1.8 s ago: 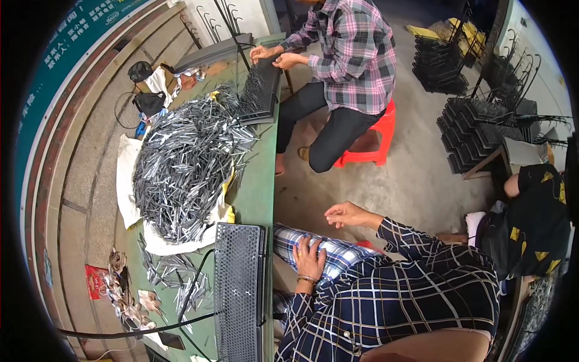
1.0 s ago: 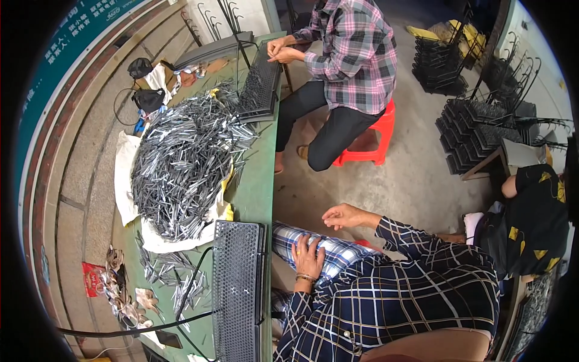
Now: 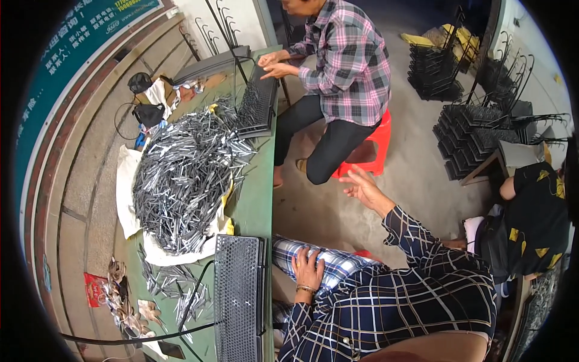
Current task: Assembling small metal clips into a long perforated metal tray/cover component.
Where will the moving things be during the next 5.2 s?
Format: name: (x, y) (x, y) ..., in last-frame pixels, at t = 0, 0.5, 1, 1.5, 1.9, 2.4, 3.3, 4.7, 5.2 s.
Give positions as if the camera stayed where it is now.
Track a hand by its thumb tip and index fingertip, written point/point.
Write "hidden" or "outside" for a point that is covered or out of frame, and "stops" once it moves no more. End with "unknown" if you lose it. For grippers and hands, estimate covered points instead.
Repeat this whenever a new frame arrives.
black perforated metal tray with hanger rod: (240, 300) (240, 300) (240, 300) (240, 300) (240, 300) (240, 300) (240, 300) (240, 337) (246, 340)
right hand: (351, 173)/(351, 167) (422, 92)/(410, 94) (371, 215)/(366, 221) (379, 265)/(380, 272) (386, 271)/(393, 282) (379, 251)/(374, 262) (363, 251)/(364, 255) (226, 271)/(229, 270) (196, 317)/(189, 322)

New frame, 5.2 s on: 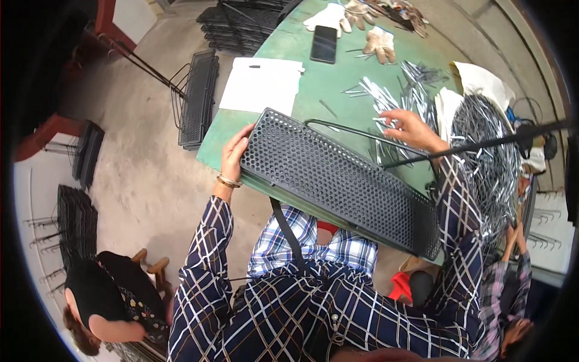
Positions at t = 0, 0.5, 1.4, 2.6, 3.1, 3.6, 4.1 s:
black perforated metal tray with hanger rod: (337, 183) (329, 180) (347, 190) (359, 189) (363, 191) (364, 191) (362, 184)
left hand: (244, 140)/(249, 128) (239, 148)/(250, 140) (233, 147)/(247, 141) (232, 134)/(243, 125) (226, 129)/(229, 128) (236, 128)/(233, 127) (233, 119)/(230, 120)
right hand: (386, 133)/(380, 115) (319, 124)/(308, 118) (389, 119)/(388, 111) (444, 237)/(445, 233) (441, 239)/(439, 234) (440, 236)/(437, 233) (439, 229)/(436, 226)

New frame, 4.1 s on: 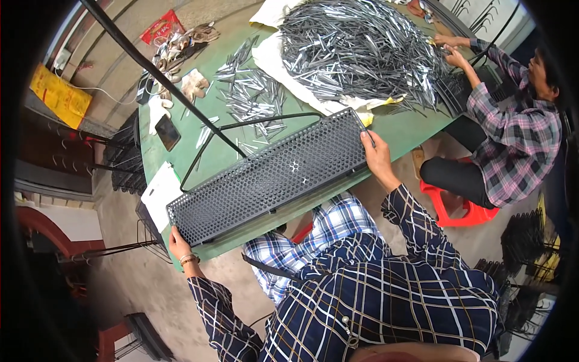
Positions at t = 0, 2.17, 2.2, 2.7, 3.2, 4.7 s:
black perforated metal tray with hanger rod: (271, 178) (277, 182) (277, 181) (275, 180) (276, 183) (315, 154)
left hand: (172, 227)/(175, 227) (172, 229)/(177, 228) (172, 229)/(177, 228) (170, 232)/(176, 229) (170, 232)/(175, 230) (328, 70)/(312, 81)
right hand: (364, 134)/(365, 133) (328, 95)/(327, 85) (327, 96)/(327, 84) (327, 94)/(325, 79) (323, 78)/(329, 72) (314, 76)/(311, 81)

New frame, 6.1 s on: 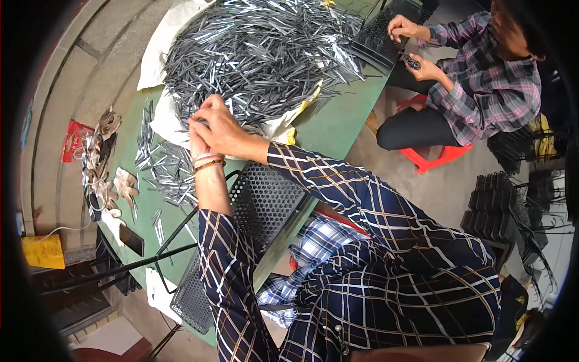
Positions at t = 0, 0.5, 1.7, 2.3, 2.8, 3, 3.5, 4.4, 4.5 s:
black perforated metal tray with hanger rod: (249, 228) (249, 228) (249, 228) (249, 228) (249, 228) (224, 219) (221, 230) (221, 226) (219, 225)
bunch of thin metal clips: (203, 119) (219, 114) (229, 162) (228, 263) (211, 278) (196, 321) (194, 317) (196, 308) (194, 308)
left hand: (196, 113)/(208, 105) (215, 100)/(213, 101) (209, 155)/(215, 151) (232, 253)/(234, 248) (213, 275)/(218, 273) (188, 315)/(190, 313) (192, 310)/(193, 313) (196, 300)/(196, 301) (195, 300)/(196, 302)
right hand: (196, 122)/(201, 118) (235, 87)/(218, 95) (260, 137)/(249, 134) (217, 248)/(211, 249) (258, 199)/(249, 189) (300, 142)/(299, 132) (310, 132)/(310, 132) (288, 116)/(289, 116) (287, 117)/(288, 116)

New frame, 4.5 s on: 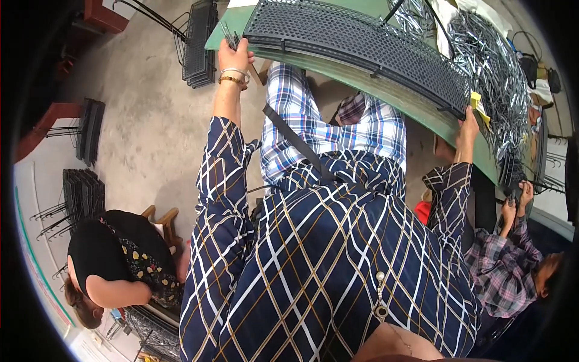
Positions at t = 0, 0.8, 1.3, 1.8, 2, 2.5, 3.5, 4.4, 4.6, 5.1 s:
black perforated metal tray with hanger rod: (371, 49) (377, 55) (390, 68) (383, 57) stops
bunch of thin metal clips: (233, 41) (223, 52) (237, 60) (260, 53) (318, 55) (339, 70) (310, 66) (272, 96) (251, 91) (245, 4)
red plastic stool: (351, 121) (351, 121) (351, 121) (351, 121) (351, 121) (351, 121) (351, 121) (334, 121) (330, 121) (327, 135)
left hand: (246, 38)/(242, 40) (235, 41)/(227, 42) (245, 52)/(244, 52) (270, 43)/(270, 46) (334, 57)/(333, 53) (349, 76)/(351, 75) (324, 67)/(331, 63) (285, 93)/(289, 86) (265, 86)/(267, 78) outside
right hand: (470, 107)/(465, 106) (468, 114)/(462, 114) (476, 128)/(470, 130) (531, 89)/(534, 84) (437, 54)/(432, 46) (339, 44)/(334, 52) outside (321, 88)/(320, 87) (333, 114)/(337, 118) (322, 125)/(321, 124)

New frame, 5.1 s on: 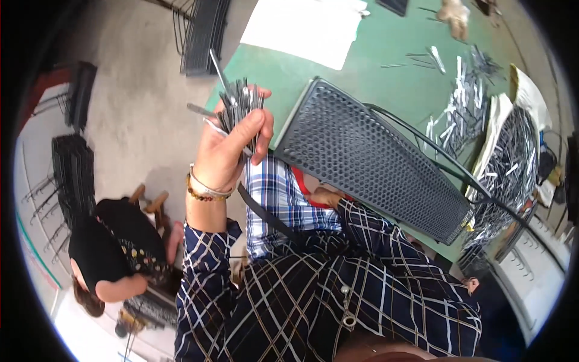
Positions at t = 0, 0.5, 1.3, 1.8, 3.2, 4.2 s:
bunch of thin metal clips: (240, 110) (288, 105) (320, 199) (335, 200) (333, 183) (330, 176)
red plastic stool: (308, 188) (310, 180) (343, 210) stops
single thin metal clip: hidden hidden (328, 172) (358, 182) (358, 89) hidden
left hand: (260, 111)/(265, 94) (314, 105)/(316, 89) (329, 201)/(334, 197) (344, 206)/(350, 201) (346, 190)/(352, 187) (344, 180)/(352, 175)
right hand: (305, 181)/(304, 174) (295, 187)/(291, 178) (345, 185)/(330, 179) (365, 182)/(356, 174) (364, 102)/(365, 90) (354, 166)/(351, 159)

